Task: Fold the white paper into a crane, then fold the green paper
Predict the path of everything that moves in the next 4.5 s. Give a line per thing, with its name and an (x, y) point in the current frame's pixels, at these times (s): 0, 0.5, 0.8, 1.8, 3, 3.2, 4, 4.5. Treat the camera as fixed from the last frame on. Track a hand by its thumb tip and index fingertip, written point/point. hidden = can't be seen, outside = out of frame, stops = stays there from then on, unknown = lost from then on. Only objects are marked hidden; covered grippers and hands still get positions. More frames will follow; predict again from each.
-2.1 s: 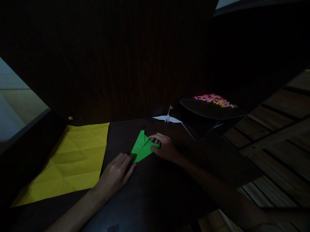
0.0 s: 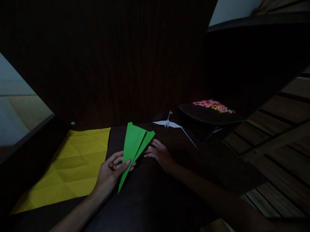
green paper airplane: (134, 148) (143, 159) (142, 164) (139, 160) (144, 148) (145, 147) (147, 153) (152, 150)
left hand: (132, 162)/(129, 154) (143, 175)/(143, 174) (144, 175)/(144, 178) (142, 172)/(141, 175) (141, 168)/(142, 173) (138, 165)/(143, 172) (142, 171)/(142, 177) (144, 174)/(143, 177)
right hand: (147, 148)/(148, 141) (144, 154)/(145, 151) (143, 157)/(143, 155) (146, 152)/(147, 157) (141, 159)/(145, 165) (142, 158)/(146, 165) (143, 162)/(145, 168) (139, 163)/(139, 168)

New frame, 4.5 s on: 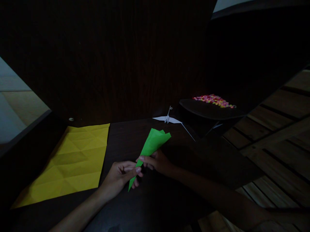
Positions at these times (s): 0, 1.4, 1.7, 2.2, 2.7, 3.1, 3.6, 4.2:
green paper airplane: (151, 146) (147, 161) (145, 158) (149, 149) (153, 149) (154, 151) (147, 160) (145, 155)
left hand: (143, 169)/(143, 172) (144, 174)/(144, 183) (142, 170)/(144, 178) (144, 171)/(144, 181) (144, 172)/(144, 181) (143, 175)/(144, 183) (145, 173)/(145, 182) (142, 170)/(143, 178)
right hand: (138, 158)/(138, 164) (151, 141)/(148, 142) (152, 140)/(150, 144) (141, 154)/(143, 160) (150, 141)/(148, 143) (158, 132)/(157, 134) (152, 138)/(150, 139) (163, 126)/(153, 135)

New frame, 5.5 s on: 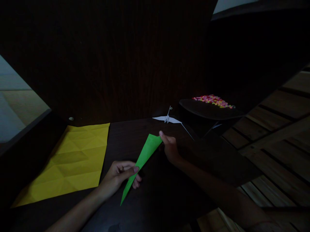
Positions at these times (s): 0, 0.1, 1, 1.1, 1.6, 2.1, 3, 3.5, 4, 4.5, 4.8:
green paper airplane: (145, 156) (145, 155) (144, 155) (144, 155) (145, 156) (145, 164) (144, 160) (143, 160) (144, 160) (141, 155) (143, 157)
left hand: (141, 168)/(140, 174) (141, 167)/(141, 171) (142, 169)/(141, 176) (142, 169)/(141, 176) (142, 170)/(140, 177) (144, 173)/(142, 184) (142, 171)/(140, 182) (142, 170)/(139, 182) (142, 170)/(140, 181) (137, 163)/(138, 173) (138, 163)/(139, 173)
right hand: (160, 131)/(161, 145) (160, 131)/(160, 145) (152, 139)/(157, 157) (155, 136)/(158, 154) (150, 142)/(153, 152) (143, 149)/(143, 152) (158, 131)/(149, 137) (153, 140)/(153, 138) (157, 137)/(155, 137) (143, 152)/(145, 156) (141, 156)/(141, 160)

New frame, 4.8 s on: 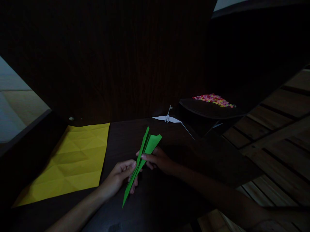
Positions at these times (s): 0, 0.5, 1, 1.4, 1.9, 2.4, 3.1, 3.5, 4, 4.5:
green paper airplane: (143, 157) (145, 151) (142, 152) (140, 155) (130, 149) (112, 143) (114, 143) (106, 146) (121, 147) (132, 156)
left hand: (138, 163)/(139, 173) (139, 162)/(142, 177) (139, 164)/(143, 167) (142, 170)/(146, 173) (137, 162)/(138, 165) (131, 155)/(130, 158) (133, 157)/(133, 161) (131, 155)/(132, 159) (143, 187)/(149, 184) (131, 164)/(135, 156)
right hand: (141, 156)/(141, 160) (141, 154)/(145, 157) (142, 157)/(146, 160) (140, 154)/(146, 162) (137, 162)/(141, 160) (139, 164)/(139, 159) (139, 165)/(137, 160) (143, 158)/(141, 160) (155, 141)/(153, 146) (157, 142)/(153, 144)

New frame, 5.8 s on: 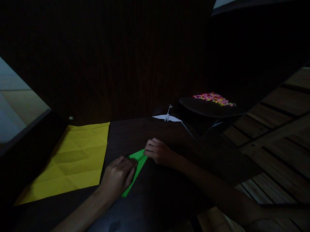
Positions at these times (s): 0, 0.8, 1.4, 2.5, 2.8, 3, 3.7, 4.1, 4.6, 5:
green paper airplane: (135, 164) (137, 162) (143, 161) (146, 160) (146, 159) (146, 159) (146, 159) (145, 160) (142, 159) (139, 157)
left hand: (133, 166)/(138, 165) (135, 165)/(139, 164) (137, 168)/(140, 169) (139, 172)/(140, 176) (138, 171)/(139, 174) (138, 172)/(138, 175) (139, 175)/(134, 174) (142, 173)/(137, 168) (134, 164)/(135, 166) (133, 161)/(134, 163)
right hand: (147, 154)/(145, 157) (151, 148)/(150, 151) (161, 138)/(155, 141) (161, 134)/(158, 137) (163, 132)/(159, 137) (163, 133)/(156, 136) (162, 138)/(155, 140) (156, 143)/(153, 144) (156, 141)/(156, 145) (156, 140)/(155, 144)

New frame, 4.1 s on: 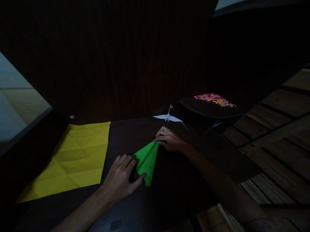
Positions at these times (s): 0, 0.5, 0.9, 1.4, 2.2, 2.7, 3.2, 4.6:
green paper airplane: (145, 159) (143, 158) (140, 157) (138, 157) (136, 154) (137, 153) (134, 148) (141, 123)
left hand: (143, 172)/(137, 167) (135, 163)/(136, 166) (134, 160)/(135, 162) (133, 159)/(132, 164) (132, 157)/(132, 159) (130, 156)/(131, 159) (123, 152)/(128, 153) (133, 123)/(137, 123)

